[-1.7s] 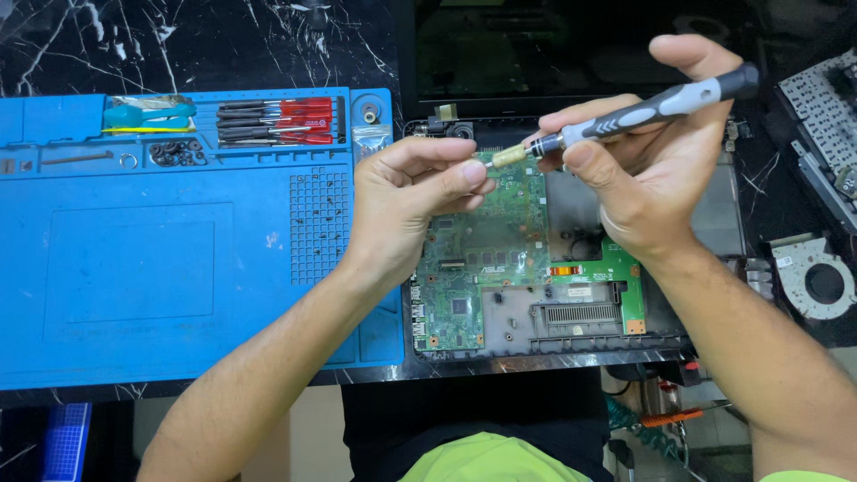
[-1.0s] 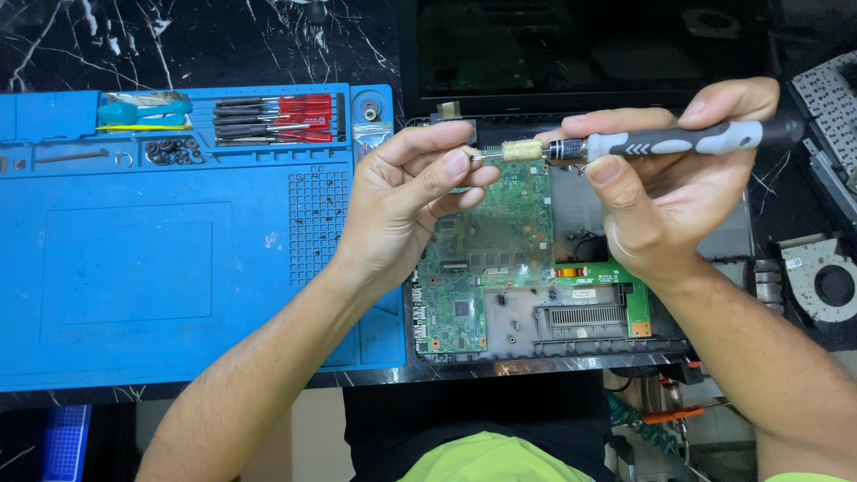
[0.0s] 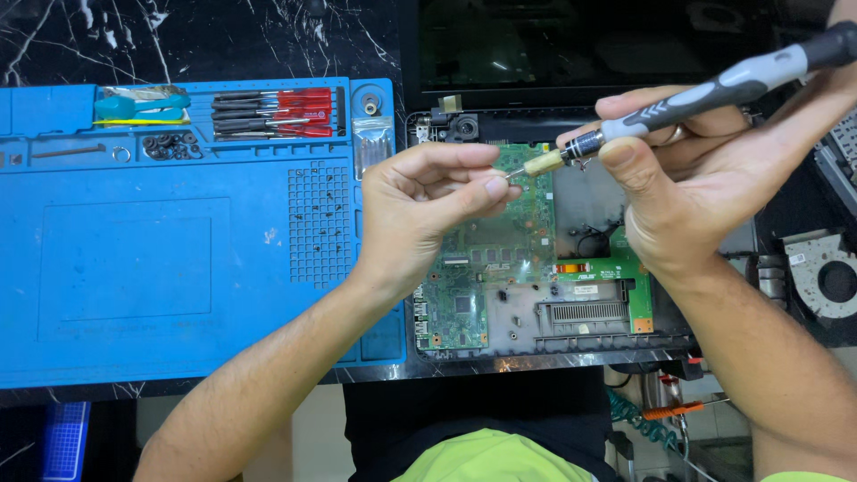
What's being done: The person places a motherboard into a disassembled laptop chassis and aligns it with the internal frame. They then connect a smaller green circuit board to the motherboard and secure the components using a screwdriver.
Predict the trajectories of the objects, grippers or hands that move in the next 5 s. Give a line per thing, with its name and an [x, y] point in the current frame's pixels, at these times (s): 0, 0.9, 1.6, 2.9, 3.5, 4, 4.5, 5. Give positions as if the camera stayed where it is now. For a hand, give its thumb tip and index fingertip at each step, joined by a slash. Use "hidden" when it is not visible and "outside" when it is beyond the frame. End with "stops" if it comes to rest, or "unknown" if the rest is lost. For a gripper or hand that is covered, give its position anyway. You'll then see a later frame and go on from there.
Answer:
gray and black precision screwdriver: [676, 107] [553, 238] [507, 298] [531, 362] [528, 361] [515, 362] stops
tiny screw: [508, 178] [485, 318] [470, 341] [465, 341] [462, 343] [460, 349] [457, 358] [457, 359]
left hand: [502, 189]/[497, 157] [440, 291]/[417, 224] [438, 294]/[420, 230] [460, 383]/[532, 237] stops
right hand: [586, 140]/[759, 24] [532, 276]/[592, 175] [495, 335]/[519, 273] [491, 373]/[491, 341] [492, 374]/[501, 341] [499, 365]/[540, 341] [503, 379]/[534, 363] [487, 390]/[533, 354]

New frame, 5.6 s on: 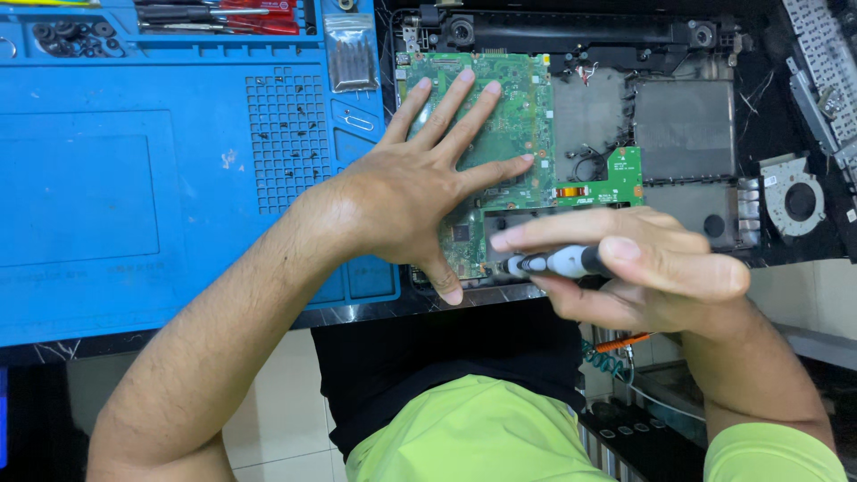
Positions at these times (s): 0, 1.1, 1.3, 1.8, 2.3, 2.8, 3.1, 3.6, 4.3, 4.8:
right hand: [532, 281]/[606, 229] [526, 298]/[609, 241] [507, 290]/[552, 253] [508, 281]/[604, 225] [516, 287]/[603, 242] [533, 284]/[628, 263] [527, 280]/[530, 267] [530, 284]/[611, 238] [507, 287]/[556, 257] [511, 283]/[567, 254]

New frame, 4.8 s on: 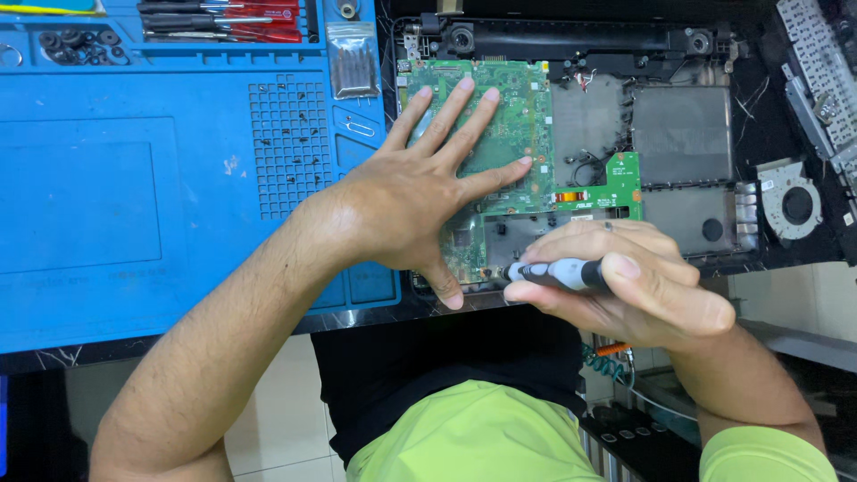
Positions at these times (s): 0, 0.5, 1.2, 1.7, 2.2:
gray and black precision screwdriver: [554, 273] [553, 275] [549, 282] [616, 91] [635, 26]
left hand: [454, 316]/[531, 162] [454, 315]/[532, 162] [455, 317]/[534, 162] [454, 318]/[532, 161] [471, 307]/[528, 129]
right hand: [510, 288]/[565, 258] [525, 292]/[605, 248] [509, 292]/[554, 258] [592, 136]/[692, 2] [624, 43]/outside

